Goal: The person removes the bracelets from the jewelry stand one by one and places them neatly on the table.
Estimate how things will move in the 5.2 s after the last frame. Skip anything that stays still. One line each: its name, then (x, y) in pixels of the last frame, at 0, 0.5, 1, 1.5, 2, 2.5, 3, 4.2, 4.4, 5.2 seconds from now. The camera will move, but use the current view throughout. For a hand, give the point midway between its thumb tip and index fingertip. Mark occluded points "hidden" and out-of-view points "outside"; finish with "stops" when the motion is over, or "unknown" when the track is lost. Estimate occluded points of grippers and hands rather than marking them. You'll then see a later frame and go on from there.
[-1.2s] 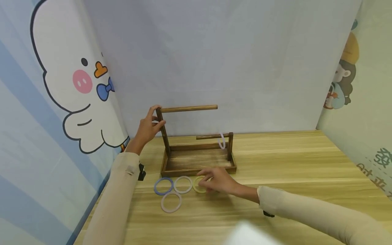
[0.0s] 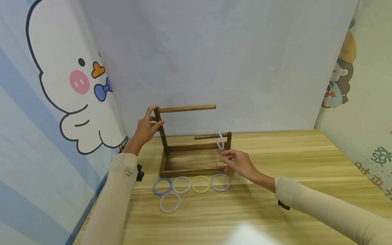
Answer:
pale lilac bracelet: (220, 141) (220, 141) (220, 141) (218, 141) (217, 141) (212, 142) (207, 143) (193, 152) (191, 157) (189, 180)
right hand: (217, 156) (218, 150) (217, 146) (216, 145) (216, 145) (211, 146) (206, 146) (196, 153) (194, 157) (193, 175)

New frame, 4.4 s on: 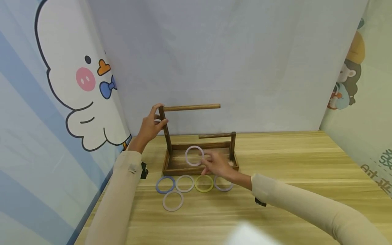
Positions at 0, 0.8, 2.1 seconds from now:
pale lilac bracelet: (195, 156) (192, 179) (192, 196)
right hand: (197, 156) (196, 174) (195, 184)

